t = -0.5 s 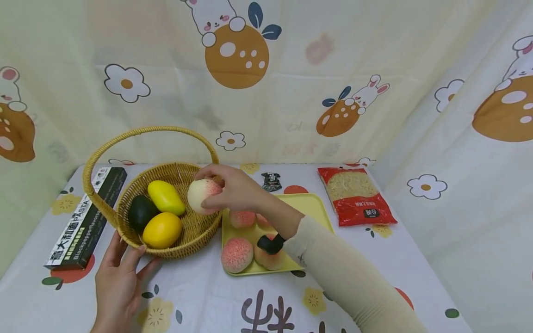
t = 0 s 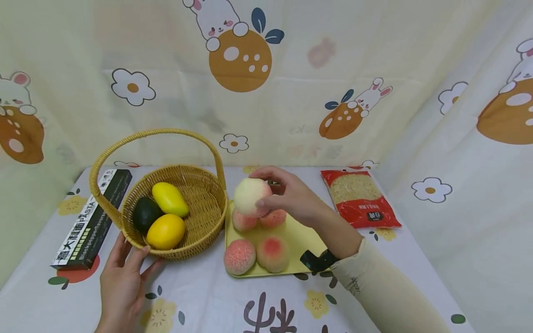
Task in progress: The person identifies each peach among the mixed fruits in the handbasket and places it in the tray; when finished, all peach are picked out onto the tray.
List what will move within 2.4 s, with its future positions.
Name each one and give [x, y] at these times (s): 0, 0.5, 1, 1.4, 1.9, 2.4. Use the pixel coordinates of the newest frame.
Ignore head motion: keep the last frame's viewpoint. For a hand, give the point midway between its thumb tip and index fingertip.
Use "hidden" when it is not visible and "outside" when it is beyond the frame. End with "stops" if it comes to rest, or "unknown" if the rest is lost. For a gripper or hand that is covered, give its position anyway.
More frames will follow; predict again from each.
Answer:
pale pink and cream peach: [252, 197] [302, 202] [312, 206] [304, 208] [300, 209] [298, 210]
right hand: [262, 190] [312, 193] [319, 198] [308, 201] [302, 201] [300, 200]

